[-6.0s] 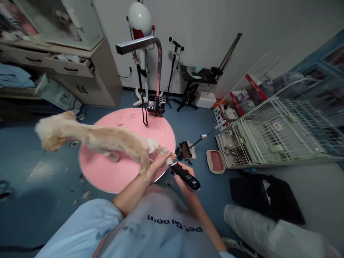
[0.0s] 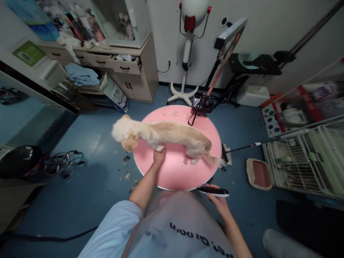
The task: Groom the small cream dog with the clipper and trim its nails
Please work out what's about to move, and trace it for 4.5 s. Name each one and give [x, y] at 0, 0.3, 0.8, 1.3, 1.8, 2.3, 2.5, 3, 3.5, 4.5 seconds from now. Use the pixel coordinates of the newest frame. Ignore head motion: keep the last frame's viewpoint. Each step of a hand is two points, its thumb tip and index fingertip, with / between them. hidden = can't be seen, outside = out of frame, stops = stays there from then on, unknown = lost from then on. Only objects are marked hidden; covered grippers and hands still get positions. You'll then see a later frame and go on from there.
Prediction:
black and white pet clipper: [213, 191] [202, 182] [186, 159] [175, 156] [178, 164] [188, 159] [186, 157] [180, 155] stops
small cream dog: [167, 134] [168, 133] [176, 130] [173, 128] [170, 127] stops
left hand: [166, 149]/[165, 150] [171, 154]/[171, 157] [174, 151]/[169, 157] [171, 149]/[166, 153] [170, 147]/[166, 149] [171, 153]/[167, 150] [171, 154]/[167, 153] [166, 157]/[166, 155] [165, 154]/[168, 150] [165, 152]/[167, 153]
right hand: [208, 192]/[210, 187] [197, 183]/[197, 179] [181, 163]/[183, 166] [168, 160]/[172, 160] [171, 167]/[172, 163] [180, 158]/[184, 155] [179, 157]/[183, 153] [173, 158]/[176, 153] [170, 158]/[174, 154] [169, 156]/[175, 153]

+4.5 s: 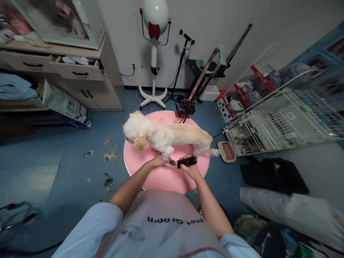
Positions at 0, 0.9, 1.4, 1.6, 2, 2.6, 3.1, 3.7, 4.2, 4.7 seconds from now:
black and white pet clipper: [188, 162] [183, 160] [187, 167] [183, 166] [182, 162] [181, 161] [180, 160] [176, 162] [179, 163] [176, 168]
left hand: [172, 161]/[172, 161] [170, 165]/[169, 163] [170, 161]/[171, 160] [170, 163]/[170, 162] [169, 163]/[168, 159] [170, 160]/[167, 159] [169, 163]/[168, 161] [169, 163]/[169, 161] [166, 160]/[164, 160] [166, 161]/[165, 161]
right hand: [180, 164]/[183, 159] [179, 165]/[180, 159] [179, 165]/[182, 161] [176, 167]/[180, 163] [177, 166]/[179, 161] [174, 163]/[175, 159] [174, 162]/[175, 162] [169, 164]/[173, 166] [173, 165]/[175, 167] [170, 172]/[172, 171]

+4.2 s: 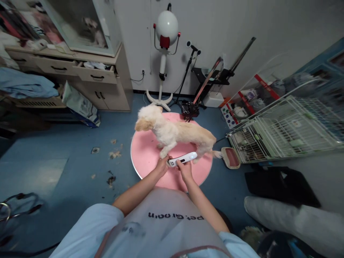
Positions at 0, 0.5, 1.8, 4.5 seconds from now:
black and white pet clipper: [183, 159] [180, 163] [184, 165] [164, 170]
small cream dog: [175, 133] [175, 133] [177, 133] [183, 143]
left hand: [170, 155]/[169, 156] [171, 156]/[169, 157] [172, 162]/[173, 159] [158, 155]/[152, 158]
right hand: [177, 160]/[179, 162] [175, 166]/[176, 166] [183, 172]/[180, 163] [159, 168]/[160, 171]

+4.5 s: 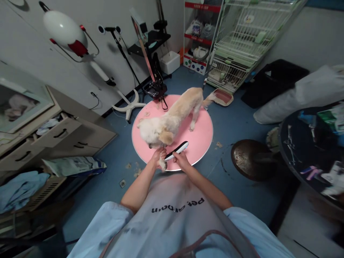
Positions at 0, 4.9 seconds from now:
black and white pet clipper: [177, 150] [182, 143]
right hand: [172, 153]/[175, 154] [177, 146]/[175, 145]

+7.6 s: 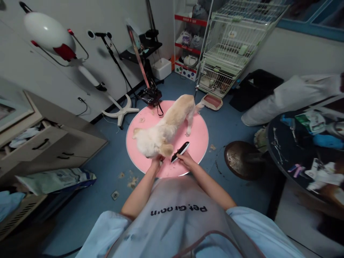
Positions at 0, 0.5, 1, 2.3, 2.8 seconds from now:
black and white pet clipper: [181, 151] [176, 158] [176, 160] [178, 158] hidden
right hand: [176, 155]/[177, 154] [171, 156]/[175, 158] [171, 156]/[173, 160] [174, 163]/[174, 158] unknown

